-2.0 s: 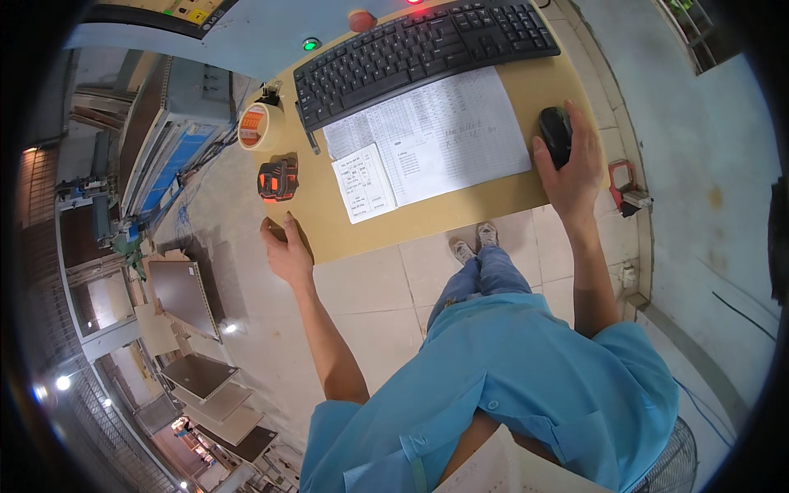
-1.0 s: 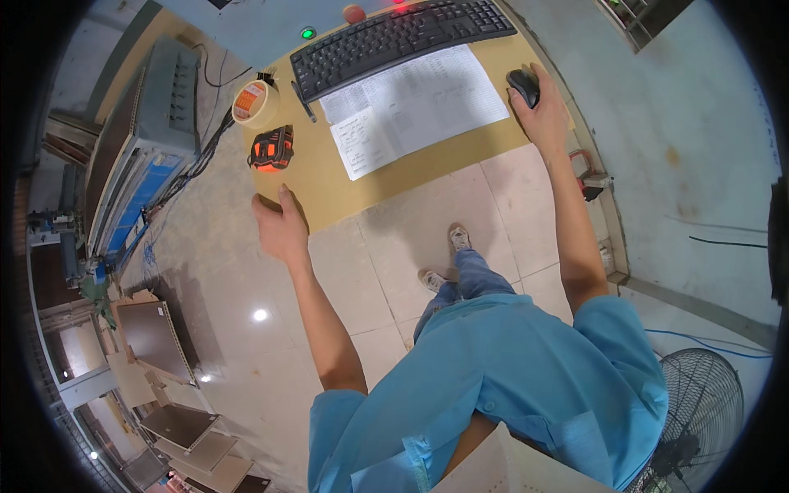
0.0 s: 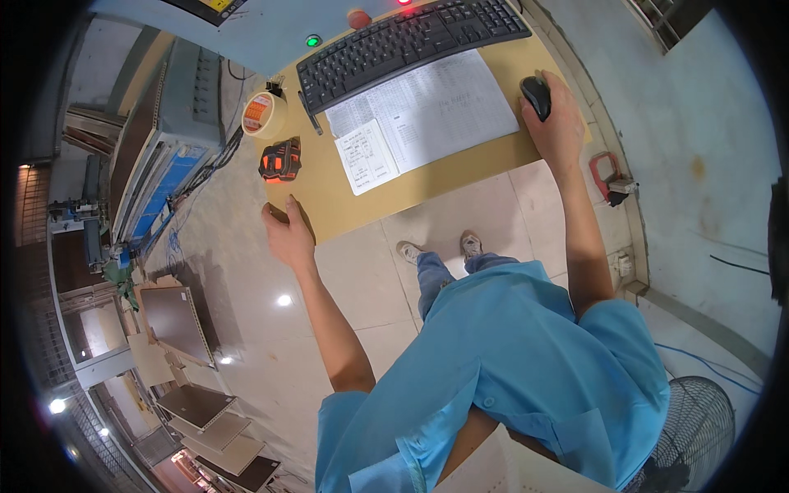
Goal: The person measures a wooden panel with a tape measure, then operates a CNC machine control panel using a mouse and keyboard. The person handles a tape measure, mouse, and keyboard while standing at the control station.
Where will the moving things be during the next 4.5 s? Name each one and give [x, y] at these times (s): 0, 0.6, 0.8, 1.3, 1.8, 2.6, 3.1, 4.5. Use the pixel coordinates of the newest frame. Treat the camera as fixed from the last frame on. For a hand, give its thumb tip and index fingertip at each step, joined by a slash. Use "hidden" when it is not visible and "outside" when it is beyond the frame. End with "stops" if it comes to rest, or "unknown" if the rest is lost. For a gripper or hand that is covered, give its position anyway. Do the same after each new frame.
orange and black tape measure: [281, 160] [281, 160] [281, 160] [285, 157] [297, 169] stops
left hand: [289, 197]/[266, 203] [290, 199]/[266, 205] [289, 195]/[253, 196] [305, 157]/[272, 143] [319, 175]/[284, 156] [316, 177]/[280, 159] stops

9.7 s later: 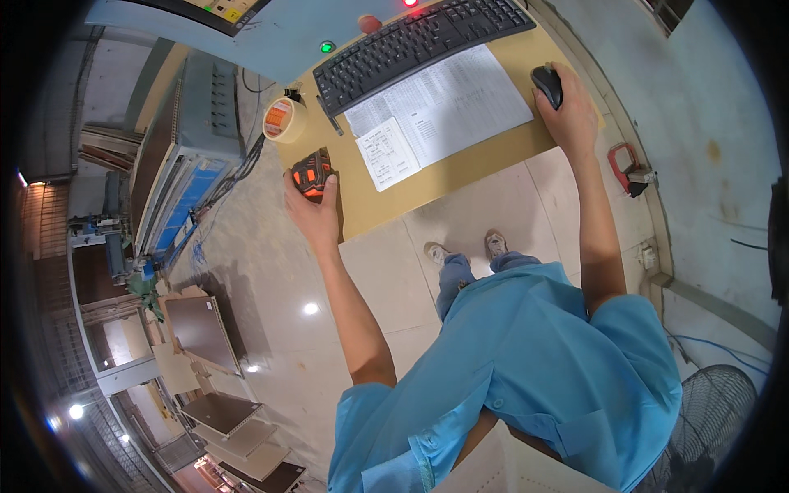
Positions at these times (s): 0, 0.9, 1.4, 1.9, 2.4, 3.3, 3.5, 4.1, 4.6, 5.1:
black computer mouse: [547, 85] [562, 82] stops
right hand: [541, 90]/[554, 65] [549, 90]/[566, 62] stops

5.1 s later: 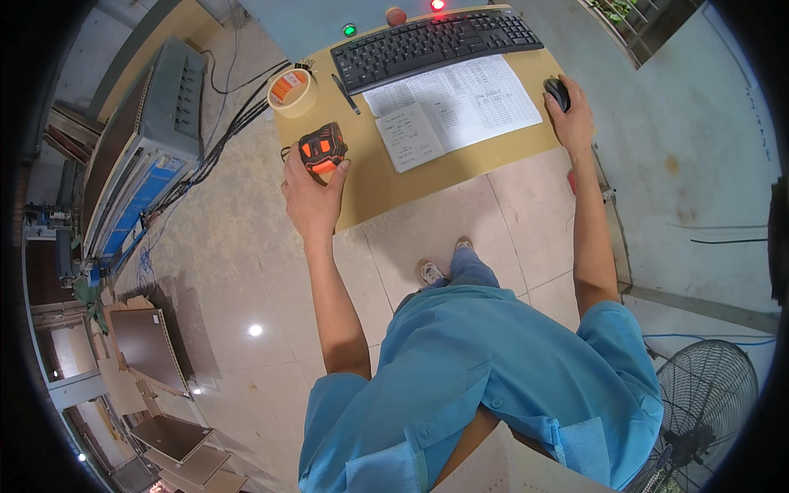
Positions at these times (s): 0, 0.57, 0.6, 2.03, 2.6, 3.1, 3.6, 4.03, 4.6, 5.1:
left hand: [345, 165]/[297, 145] [346, 169]/[298, 148] [346, 169]/[298, 148] [329, 171]/[280, 158] [328, 171]/[284, 165] [329, 173]/[285, 170] [334, 169]/[289, 165] [328, 172]/[285, 168] [329, 171]/[284, 166] [334, 174]/[291, 168]
right hand: [549, 95]/[562, 76] [549, 97]/[562, 78] [549, 97]/[562, 78] [545, 102]/[558, 80] [544, 103]/[557, 80] [544, 100]/[556, 81] [538, 48]/[544, 45] [525, 38]/[519, 28] [523, 44]/[514, 36] [546, 38]/[537, 29]

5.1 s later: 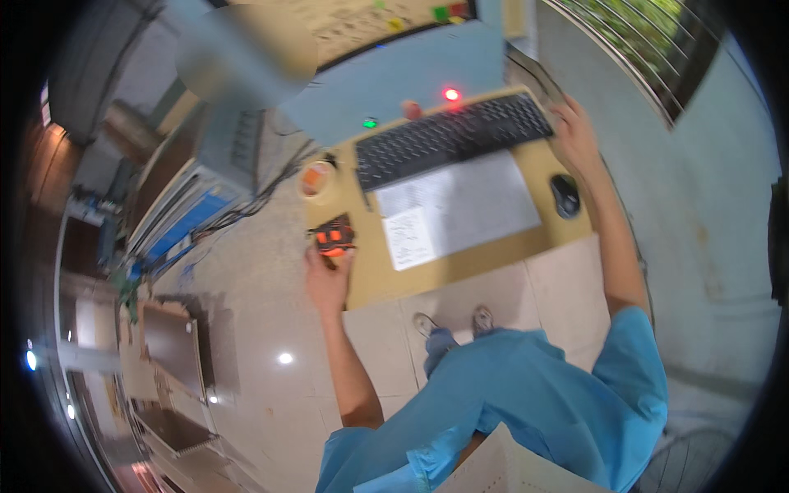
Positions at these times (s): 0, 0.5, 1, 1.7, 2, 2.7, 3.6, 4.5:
right hand: [561, 120]/[553, 110] [560, 126]/[551, 117] [560, 138]/[551, 127] [551, 192]/[563, 166] [552, 193]/[562, 168] [555, 190]/[565, 167] stops

